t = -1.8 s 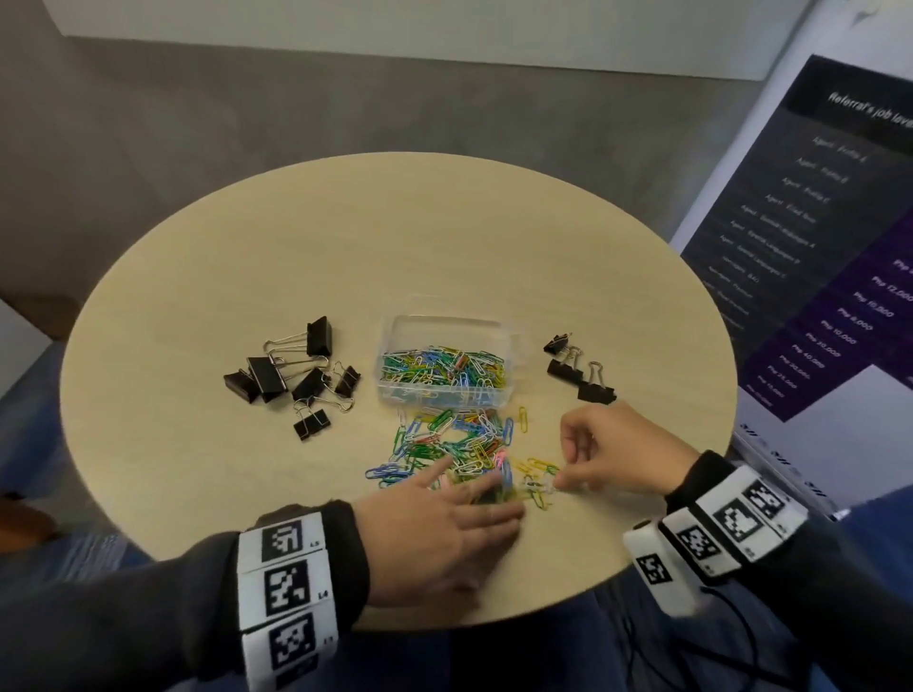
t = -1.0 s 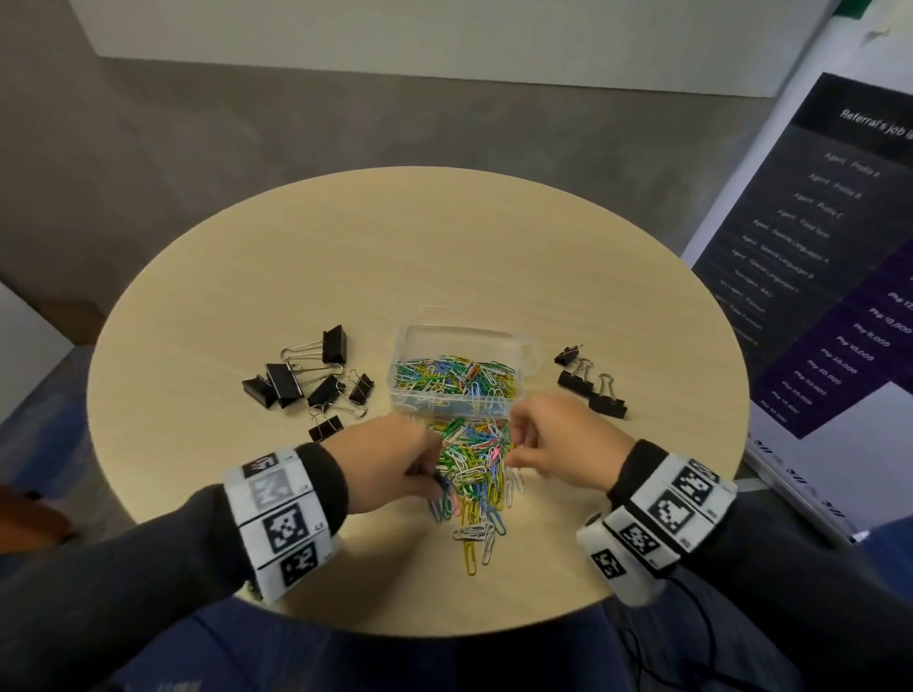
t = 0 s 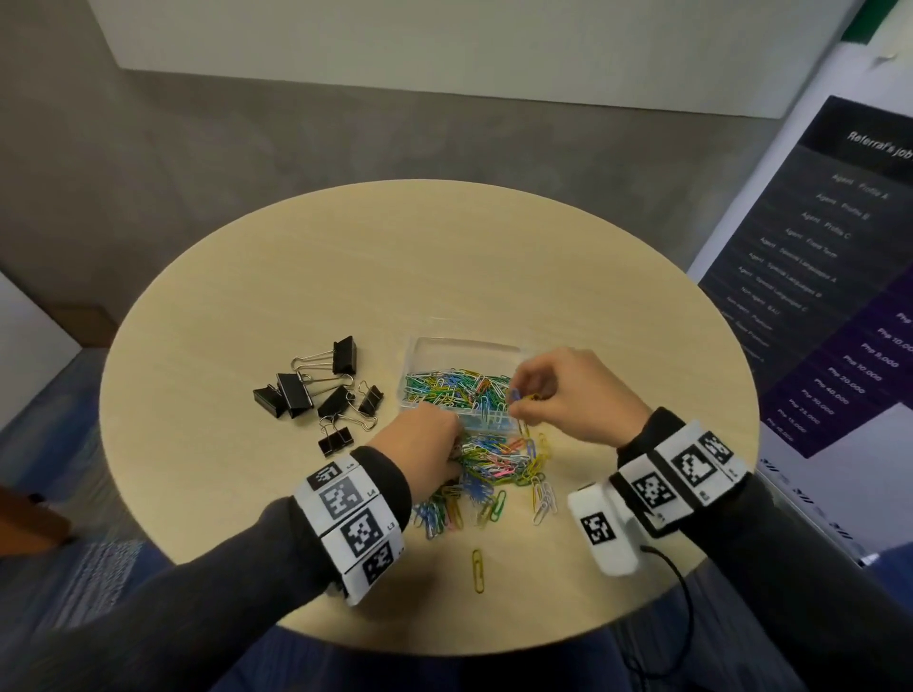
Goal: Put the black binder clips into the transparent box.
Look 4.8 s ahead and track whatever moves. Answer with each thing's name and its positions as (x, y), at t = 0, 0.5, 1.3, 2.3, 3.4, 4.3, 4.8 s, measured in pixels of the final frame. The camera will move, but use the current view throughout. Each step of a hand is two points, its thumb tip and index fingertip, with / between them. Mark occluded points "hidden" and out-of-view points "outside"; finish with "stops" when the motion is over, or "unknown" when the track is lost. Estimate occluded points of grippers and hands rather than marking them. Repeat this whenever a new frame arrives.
bunch of colored paper clips: (485, 472) (473, 479) (474, 477) (472, 485) (463, 479) stops
left hand: (465, 458)/(456, 447) (475, 380)/(465, 368) (444, 397)/(436, 376) (482, 425)/(474, 400) (456, 378)/(441, 365) (439, 381)/(430, 367) (456, 401)/(454, 396)
right hand: (504, 410)/(509, 407) (499, 445)/(498, 432) (497, 457)/(497, 452) (494, 415)/(489, 415) (477, 507)/(463, 442) (485, 393)/(478, 388) (516, 418)/(503, 417)

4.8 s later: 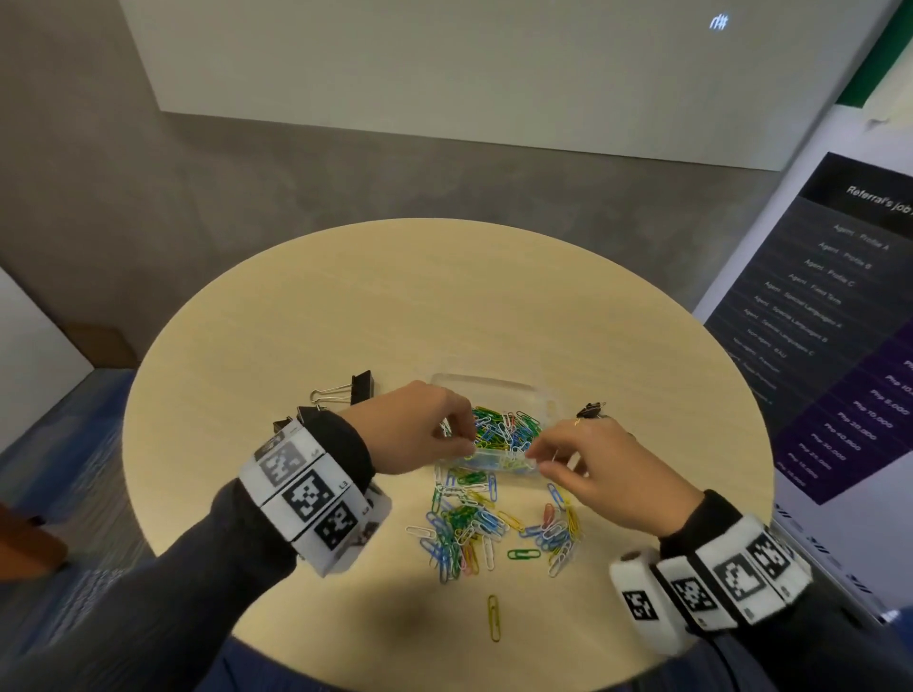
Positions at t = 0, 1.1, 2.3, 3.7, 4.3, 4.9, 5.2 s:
left hand: (476, 443)/(474, 437) (448, 553)/(427, 517) (460, 523)/(432, 505) (454, 499)/(477, 480) (471, 420)/(470, 409) (429, 569)/(470, 517) (448, 537)/(450, 521)
right hand: (534, 460)/(521, 459) (522, 525)/(514, 511) (513, 414)/(512, 420) (511, 421)/(512, 406) (512, 547)/(504, 512) (515, 440)/(520, 433) (516, 447)/(513, 433)

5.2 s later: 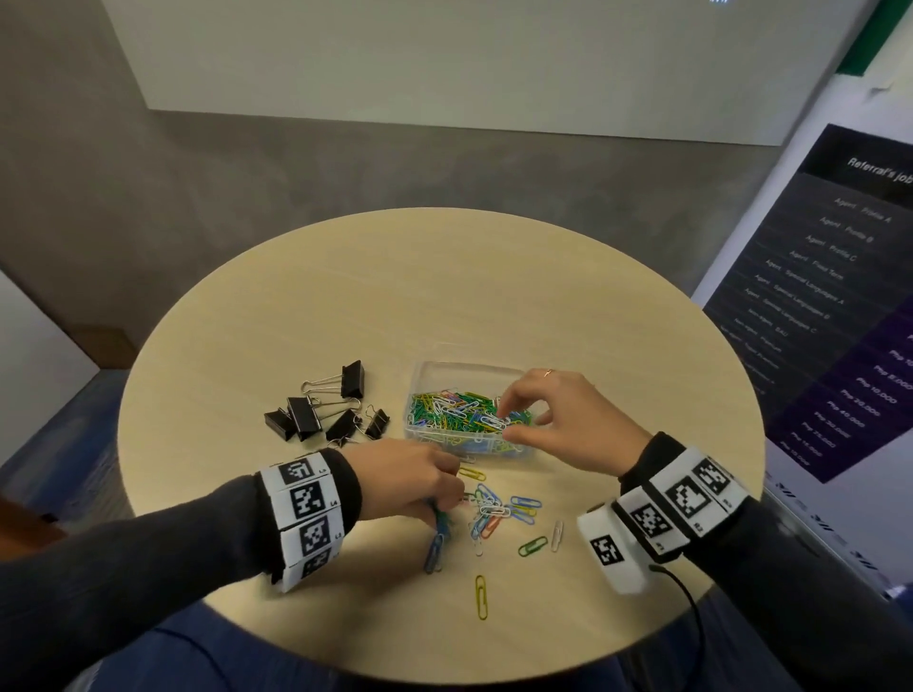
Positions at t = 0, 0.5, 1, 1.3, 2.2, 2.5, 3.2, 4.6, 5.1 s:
left hand: (438, 519)/(441, 504) (454, 463)/(452, 453) (450, 399)/(466, 401) (437, 482)/(469, 457) (451, 514)/(443, 496) (448, 559)/(432, 460) (445, 422)/(451, 438) (425, 434)/(445, 433) (431, 332)/(456, 344)
right hand: (503, 430)/(500, 416) (507, 451)/(504, 445) (486, 498)/(467, 453) (487, 503)/(465, 475) (498, 509)/(505, 506) (496, 574)/(492, 463) (475, 479)/(471, 478) (433, 442)/(436, 436) (502, 400)/(502, 408)

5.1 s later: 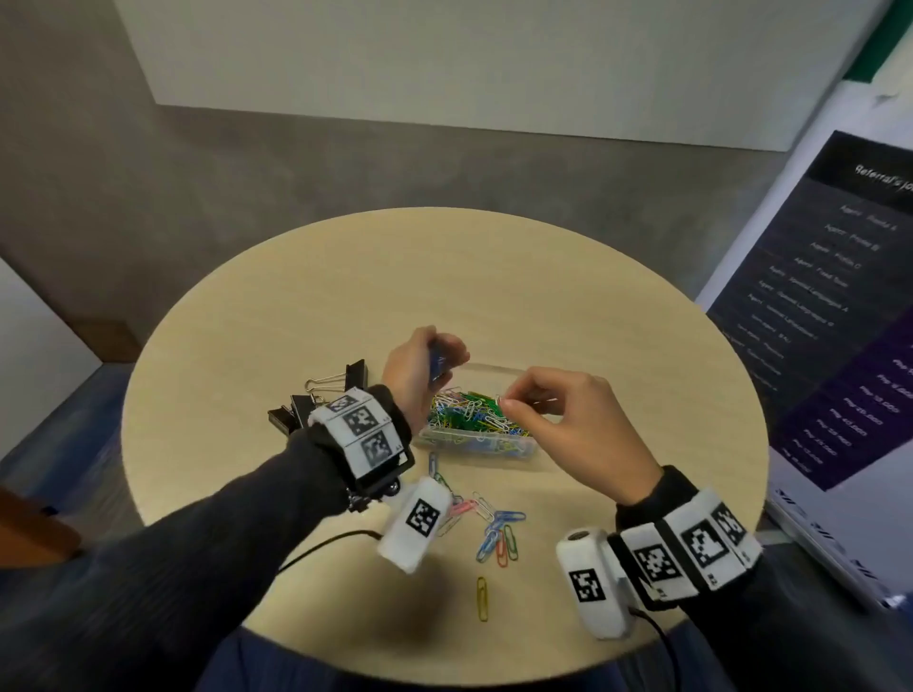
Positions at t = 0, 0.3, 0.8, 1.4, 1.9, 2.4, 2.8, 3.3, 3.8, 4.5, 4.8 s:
left hand: (435, 333)/(459, 345) (473, 373)/(484, 386) (477, 455)/(468, 407) (479, 456)/(483, 431) (463, 527)/(452, 468) (456, 511)/(453, 501) (454, 512)/(456, 507) (485, 396)/(484, 375) (427, 527)/(447, 450) (459, 499)/(463, 493) (454, 493)/(459, 488)
right hand: (505, 402)/(505, 410) (516, 416)/(506, 406) (490, 438)/(506, 408) (491, 448)/(488, 428) (504, 534)/(504, 519) (512, 482)/(515, 494) (507, 517)/(532, 484) (520, 524)/(514, 525) (535, 535)/(521, 530) (540, 492)/(518, 474) (550, 465)/(518, 467)

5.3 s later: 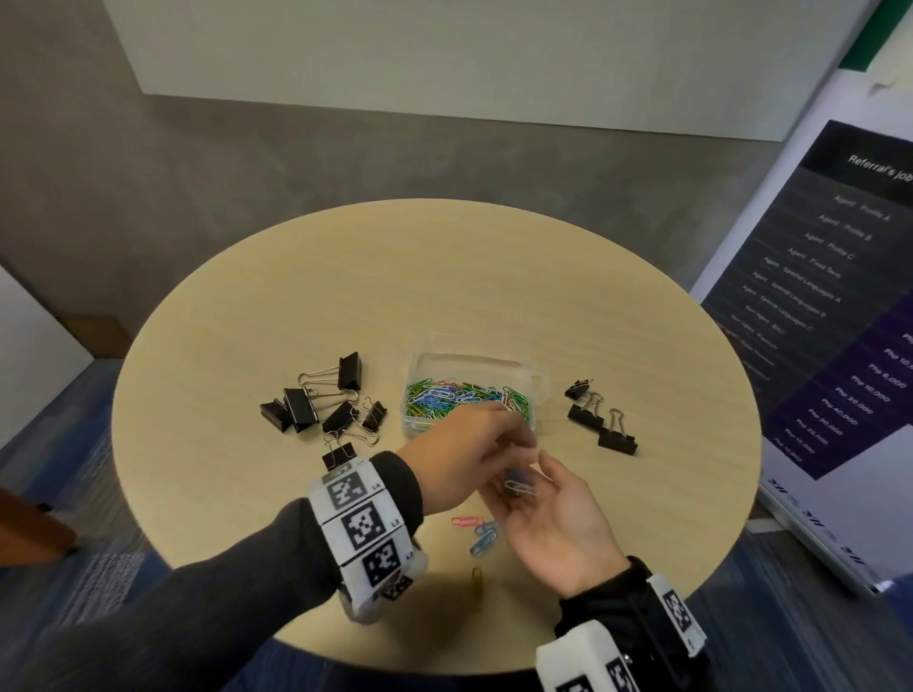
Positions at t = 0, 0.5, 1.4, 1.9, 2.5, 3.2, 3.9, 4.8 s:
bunch of colored paper clips: (481, 531) (594, 505) (550, 507) (564, 519) (568, 527) (586, 520) (586, 521) (520, 408)
left hand: (531, 446)/(532, 442) (508, 510)/(504, 472) (569, 469)/(559, 458) (492, 526)/(461, 485) (478, 497)/(473, 491) (515, 509)/(510, 487) (480, 582)/(494, 572) (501, 380)/(506, 369)
right hand: (535, 447)/(489, 444) (612, 466)/(564, 460) (571, 473)/(523, 467) (575, 485)/(537, 470) (576, 491)/(539, 475) (598, 494)/(558, 472) (612, 507)/(554, 470) (569, 366)/(500, 388)

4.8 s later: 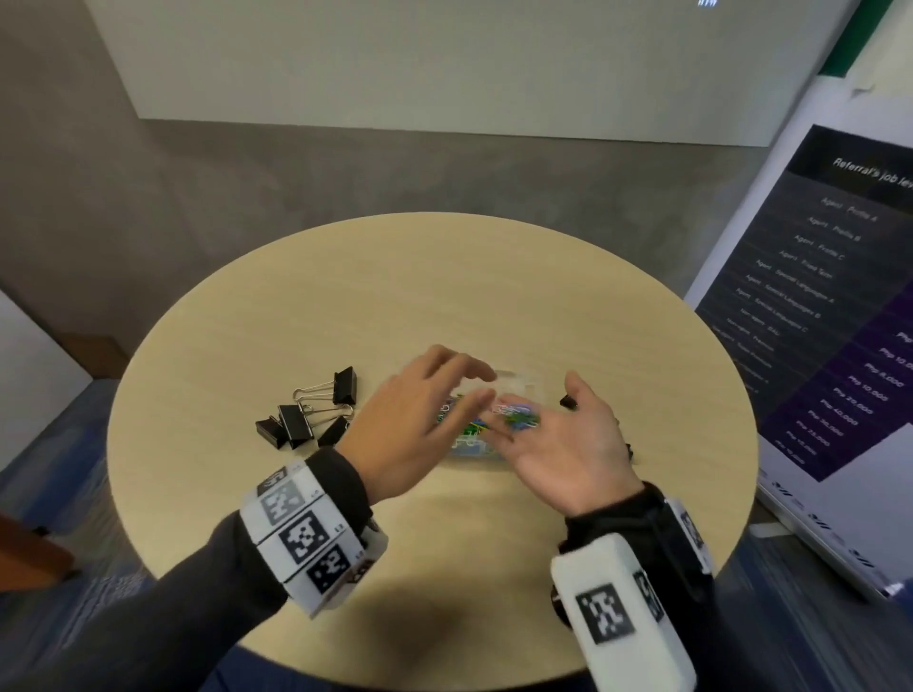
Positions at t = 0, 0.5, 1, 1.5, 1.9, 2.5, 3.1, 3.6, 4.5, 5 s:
small black binder clip: (566, 402) (568, 401) (570, 400) (571, 400) (454, 377) (412, 412) hidden hidden hidden hidden
small black binder clip: (369, 430) (369, 430) (369, 430) (369, 430) (369, 428) (369, 426) (451, 406) (426, 420) hidden hidden
medium black binder clip: (580, 425) (580, 425) (580, 425) (580, 425) (580, 425) (580, 425) (575, 423) (572, 410) (450, 409) hidden
transparent plastic box: (478, 415) (478, 415) (464, 409) (463, 448) stops
left hand: (490, 391)/(497, 379) (441, 433)/(449, 410) (458, 452)/(474, 429) (444, 481)/(469, 469) (393, 431)/(399, 417) (367, 426)/(371, 423) (452, 374)/(457, 397) (439, 389)/(442, 393) (424, 393)/(462, 393) (435, 405)/(450, 418)
right hand: (560, 374)/(493, 399) (475, 367)/(457, 372) (520, 392)/(514, 392) (580, 400)/(574, 399) (462, 371)/(457, 367) (573, 384)/(567, 372) (585, 439)/(571, 415) (583, 422)/(563, 404) (523, 359)/(516, 356) (604, 449)/(608, 429)

